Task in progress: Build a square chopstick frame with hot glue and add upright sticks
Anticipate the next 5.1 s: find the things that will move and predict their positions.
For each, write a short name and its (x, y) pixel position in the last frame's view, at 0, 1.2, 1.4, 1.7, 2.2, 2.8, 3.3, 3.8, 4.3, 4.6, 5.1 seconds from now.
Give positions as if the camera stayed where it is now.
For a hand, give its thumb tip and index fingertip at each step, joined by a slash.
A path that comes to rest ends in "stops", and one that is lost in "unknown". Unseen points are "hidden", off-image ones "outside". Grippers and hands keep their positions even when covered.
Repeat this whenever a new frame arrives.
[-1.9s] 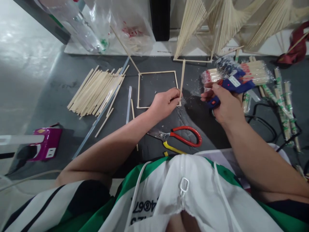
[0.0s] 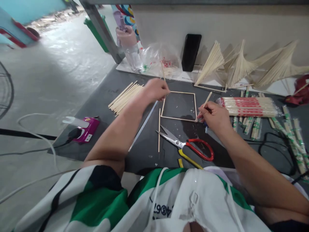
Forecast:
left hand: (169, 95)/(168, 98) (167, 85)/(168, 88) (167, 85)/(168, 88) (168, 85)/(168, 89) (167, 86)/(167, 89) (167, 85)/(167, 88) (167, 86)/(168, 88) (167, 86)/(167, 89) (166, 87)/(167, 89) (166, 89)/(168, 89) (166, 91)/(167, 89)
right hand: (198, 108)/(201, 113) (199, 109)/(202, 112) (197, 114)/(198, 117) stops

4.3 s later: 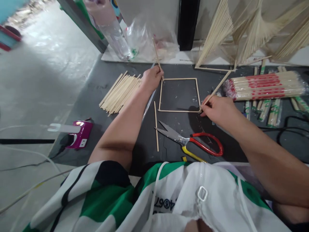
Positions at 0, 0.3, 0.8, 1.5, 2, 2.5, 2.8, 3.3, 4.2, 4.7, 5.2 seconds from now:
blue hot glue gun: (243, 116) (243, 116) (243, 116) (243, 116) (243, 116) (225, 108) (220, 106) (218, 106) (214, 106) stops
wooden chopstick: (156, 126) (156, 126) (156, 126) (156, 126) (156, 126) (156, 126) (156, 126) (156, 126) (140, 135) (143, 126) (143, 126)
left hand: (162, 74)/(163, 77) (161, 77)/(163, 76) (161, 80)/(163, 76) (202, 105)/(204, 102) (203, 103)/(204, 98) (195, 111)/(196, 109) (196, 111)/(197, 110) (196, 111)/(197, 111) (160, 115)/(160, 112) (161, 83)/(160, 81) (163, 82)/(161, 80)
right hand: (202, 107)/(201, 108) (201, 107)/(200, 108) (201, 106)/(200, 108) (201, 104)/(198, 103) (212, 103)/(206, 101) (223, 113)/(218, 107) (222, 111)/(217, 103) (226, 111)/(218, 106) (208, 107)/(206, 105) (205, 108)/(204, 108) (203, 111)/(202, 110)

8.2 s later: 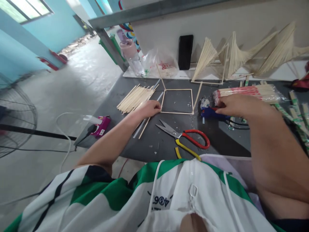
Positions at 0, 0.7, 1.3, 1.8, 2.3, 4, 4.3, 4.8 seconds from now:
blue hot glue gun: (209, 111) (221, 101) (261, 69) (229, 91) (222, 93) hidden (220, 97) (219, 98)
left hand: (159, 110)/(159, 111) (158, 111)/(158, 112) (154, 106)/(153, 108) (145, 104)/(147, 104) (153, 114)/(148, 115) (136, 115)/(138, 116) (140, 106)/(142, 105) (142, 109)/(143, 109)

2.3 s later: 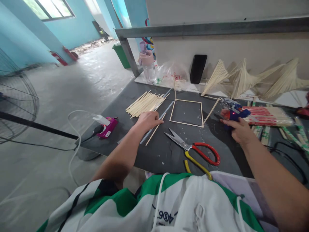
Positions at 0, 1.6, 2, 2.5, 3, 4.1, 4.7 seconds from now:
blue hot glue gun: (234, 111) hidden (230, 114) (228, 114) (220, 118) stops
wooden chopstick: hidden hidden hidden (159, 106) (160, 111) (173, 103) (149, 103)
left hand: (162, 121)/(157, 122) (146, 120)/(148, 121) (150, 112)/(151, 111) (151, 116)/(152, 115) (157, 121)/(158, 120) (180, 111)/(176, 111) (157, 112)/(155, 114)

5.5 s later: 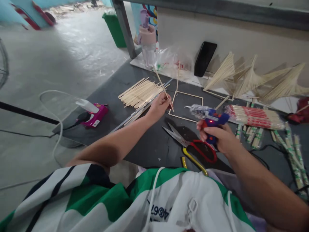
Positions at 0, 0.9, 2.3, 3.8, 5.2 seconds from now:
blue hot glue gun: (209, 117) (199, 120) (198, 122) (194, 121) (195, 122)
wooden chopstick: (164, 90) (161, 92) (161, 94) (168, 89) (171, 88)
right hand: (204, 129)/(200, 124) (189, 127)/(192, 129) (190, 127)/(196, 132) stops

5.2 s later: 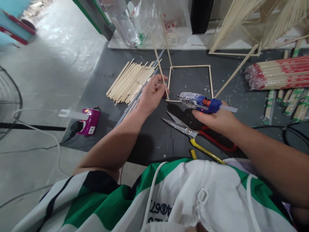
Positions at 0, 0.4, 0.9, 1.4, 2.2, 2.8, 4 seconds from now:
blue hot glue gun: (200, 103) (198, 104) (198, 103) (198, 103) (197, 104) (197, 104) (192, 102)
wooden chopstick: (159, 63) (161, 69) (161, 69) (161, 69) (160, 70) (162, 70) (162, 67)
right hand: (195, 112)/(203, 116) (194, 112)/(203, 117) (194, 112)/(202, 116) (194, 112)/(201, 116) (193, 112)/(202, 117) (193, 112)/(203, 117) (190, 111)/(195, 114)

